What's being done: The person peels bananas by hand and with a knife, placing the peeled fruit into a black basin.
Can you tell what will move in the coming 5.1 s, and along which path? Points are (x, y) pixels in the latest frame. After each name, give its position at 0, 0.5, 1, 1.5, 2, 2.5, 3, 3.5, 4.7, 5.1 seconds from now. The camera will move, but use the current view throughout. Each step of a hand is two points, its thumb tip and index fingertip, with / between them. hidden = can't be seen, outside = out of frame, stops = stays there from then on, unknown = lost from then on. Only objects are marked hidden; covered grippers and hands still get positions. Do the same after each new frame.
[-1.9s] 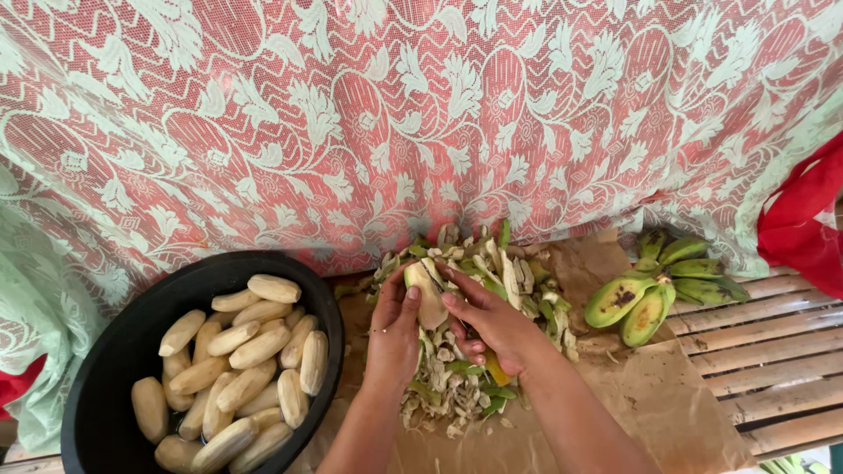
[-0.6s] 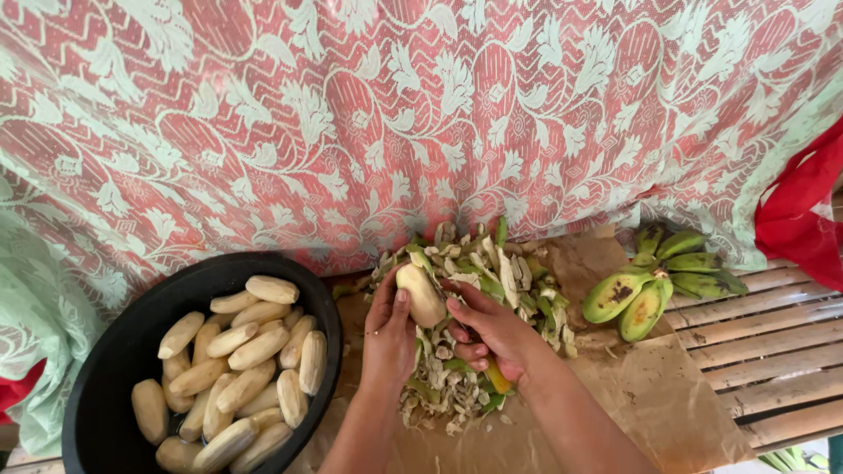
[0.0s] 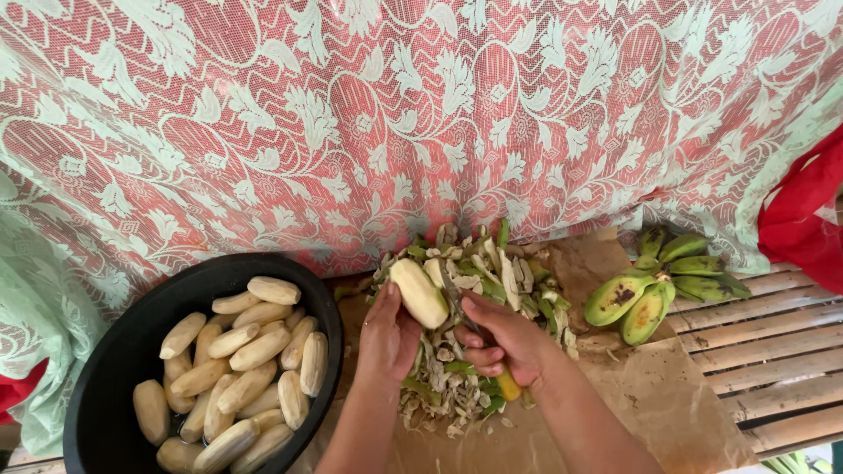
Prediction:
yellow-handled knife: (472, 327) (472, 331) (466, 341) (474, 337) (486, 293) (457, 323) (480, 330) (456, 325) (465, 322) (468, 337)
left hand: (390, 287)/(404, 269) (414, 296)/(405, 268) (417, 290)/(417, 268) (420, 288)/(423, 263) (399, 287)/(399, 265) (431, 304)/(417, 275) (437, 308)/(423, 273) (411, 294)/(410, 267) (437, 310)/(420, 270) (434, 314)/(421, 276)
right hand: (466, 299)/(452, 301) (461, 312)/(451, 295) (453, 322)/(453, 298) (465, 310)/(462, 311) (471, 293)/(495, 251) (440, 312)/(439, 280) (464, 304)/(462, 282) (441, 325)/(440, 281) (444, 312)/(441, 273) (458, 313)/(445, 287)

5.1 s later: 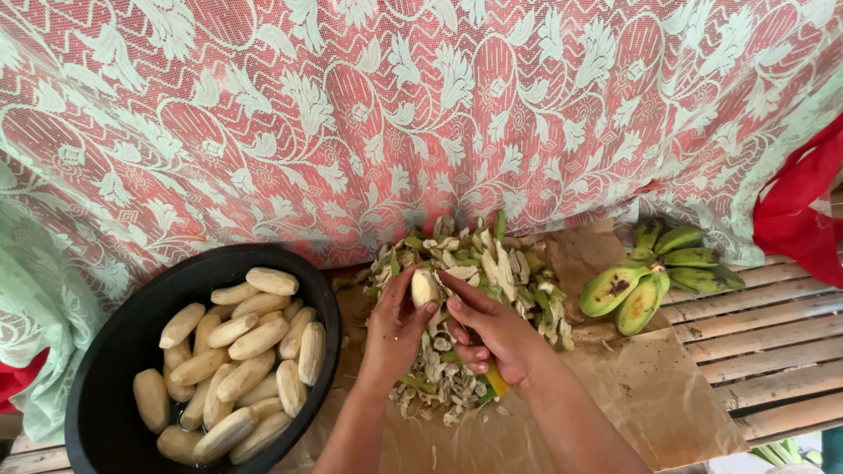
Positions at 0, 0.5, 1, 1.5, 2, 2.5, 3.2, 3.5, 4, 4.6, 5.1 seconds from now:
banana being peeled: (424, 288) (400, 283) (406, 283) (411, 280) (414, 288) (407, 280) (410, 287) (406, 289) (424, 295) (425, 296) (397, 284)
yellow-handled knife: (465, 328) (450, 313) (449, 328) (461, 334) (462, 334) (451, 336) (452, 342) (451, 335) (468, 340) (474, 332) (479, 295)
long strip of banana peel: hidden hidden hidden hidden hidden hidden hidden hidden (448, 300) (460, 294) (456, 240)
left hand: (432, 306)/(418, 269) (385, 285)/(389, 259) (405, 294)/(391, 261) (403, 288)/(399, 256) (417, 298)/(399, 265) (396, 281)/(396, 259) (400, 284)/(408, 263) (406, 291)/(398, 268) (405, 285)/(410, 272) (412, 291)/(415, 266) (385, 284)/(387, 257)
right hand: (455, 304)/(442, 279) (441, 319)/(454, 271) (440, 316)/(431, 285) (446, 315)/(434, 281) (447, 310)/(440, 288) (438, 335)/(437, 290) (439, 337)/(435, 293) (438, 326)/(438, 291) (446, 328)/(443, 283) (460, 306)/(448, 292) (460, 258)/(456, 259)

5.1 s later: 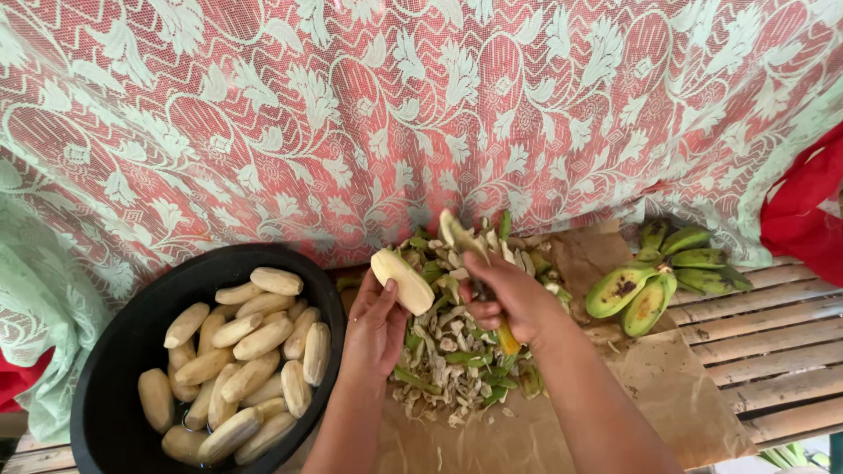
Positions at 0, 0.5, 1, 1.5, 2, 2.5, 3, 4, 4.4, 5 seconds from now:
banana being peeled: (402, 282) (404, 281) (397, 280) (411, 290) (418, 297) (422, 299) (397, 295) (417, 310) (419, 321) (411, 338)
yellow-handled knife: (485, 292) (473, 265) (449, 283) (452, 331) (466, 344) (474, 350) (489, 326) (471, 314) (448, 316) (459, 317)
left hand: (390, 281)/(392, 255) (389, 282)/(388, 256) (382, 283)/(381, 259) (398, 294)/(396, 265) (408, 301)/(400, 271) (414, 305)/(407, 268) (387, 304)/(383, 264) (399, 305)/(411, 275) (400, 306)/(421, 283) (401, 320)/(424, 298)
right hand: (466, 255)/(461, 257) (471, 242)/(497, 204) (454, 299)/(453, 268) (443, 338)/(437, 294) (452, 342)/(445, 296) (459, 325)/(444, 302) (490, 304)/(473, 287) (455, 301)/(453, 267) (436, 337)/(439, 271) (452, 331)/(435, 297)

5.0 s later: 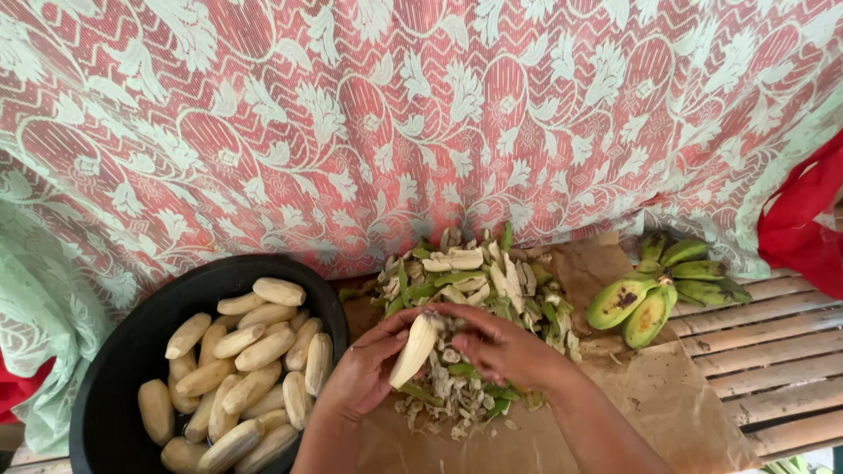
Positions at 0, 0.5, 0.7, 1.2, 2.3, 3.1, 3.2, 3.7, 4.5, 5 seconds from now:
banana being peeled: (414, 350) (410, 317) (410, 318) (402, 314) (420, 325) (436, 362) (435, 362) (428, 362) (408, 336) (421, 342)
yellow-handled knife: (461, 329) (437, 368) (435, 365) (451, 350) (446, 360) (472, 334) (469, 347) (496, 354) (485, 333) (450, 336)
left hand: (403, 332)/(426, 310) (394, 311)/(398, 284) (395, 314)/(398, 287) (385, 314)/(390, 290) (406, 324)/(414, 298) (424, 346)/(439, 326) (425, 351)/(434, 326) (416, 349)/(437, 328) (391, 319)/(413, 301) (400, 326)/(422, 310)
right hand: (454, 343)/(437, 309) (427, 387)/(429, 324) (427, 385)/(426, 324) (444, 366)/(441, 319) (443, 383)/(439, 320) (461, 349)/(451, 306) (461, 368)/(448, 313) (479, 338)/(449, 322) (471, 312)/(458, 290) (440, 356)/(434, 297)

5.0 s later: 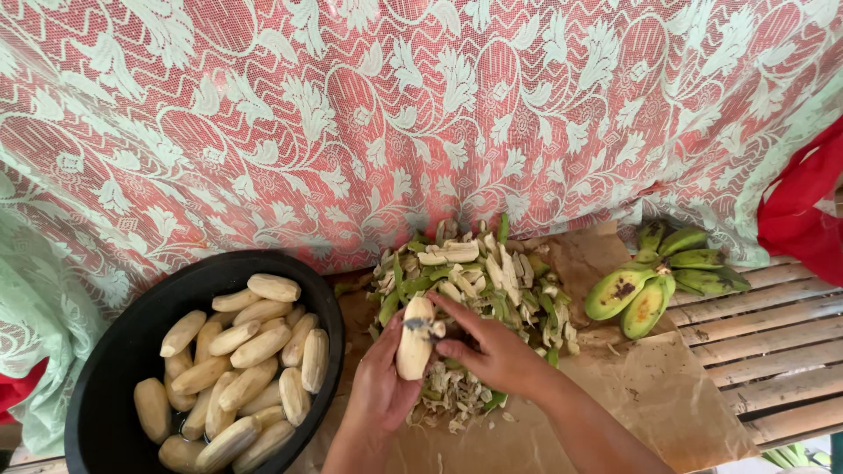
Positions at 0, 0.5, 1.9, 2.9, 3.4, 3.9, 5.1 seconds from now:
banana being peeled: (416, 337) (413, 337) (406, 325) (421, 342) (433, 352) (433, 356) (428, 343)
yellow-handled knife: (445, 330) (452, 330) (464, 373) (457, 350) (467, 328) (460, 359) (445, 375)
left hand: (395, 321)/(417, 304) (390, 321)/(413, 305) (378, 328)/(388, 302) (399, 325)/(414, 311) (412, 333)/(427, 317) (411, 334)/(427, 316) (409, 323)/(437, 321)
right hand: (435, 351)/(429, 291) (443, 348)/(439, 291) (463, 351)/(443, 334) (458, 371)/(449, 317) (463, 344)/(457, 292) (457, 378)/(455, 314) (448, 398)/(450, 322)

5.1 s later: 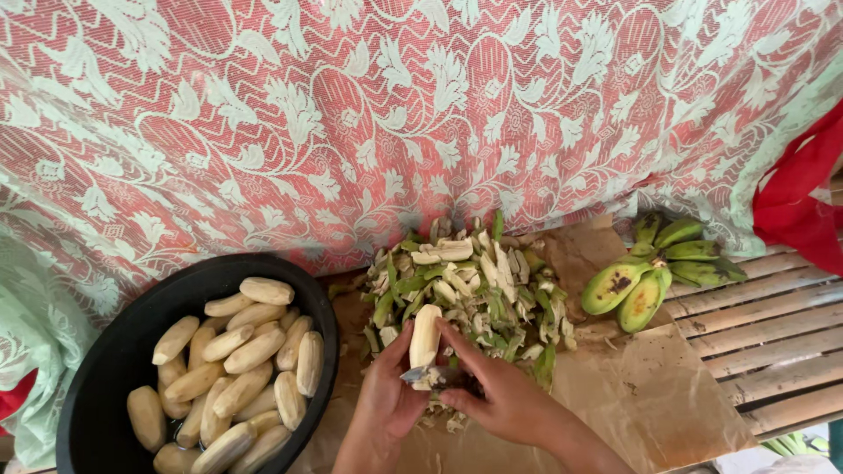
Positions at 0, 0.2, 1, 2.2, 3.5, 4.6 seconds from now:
banana being peeled: (424, 344) (431, 358) (423, 352) (423, 355) (427, 362) (428, 360)
yellow-handled knife: (441, 377) (462, 329) (442, 373) (459, 332) (464, 341) (449, 344)
right hand: (444, 400)/(445, 322) (451, 343)/(457, 280) (437, 394)/(448, 313) (450, 347)/(459, 285) (455, 362)/(446, 318) (450, 362)/(445, 321)

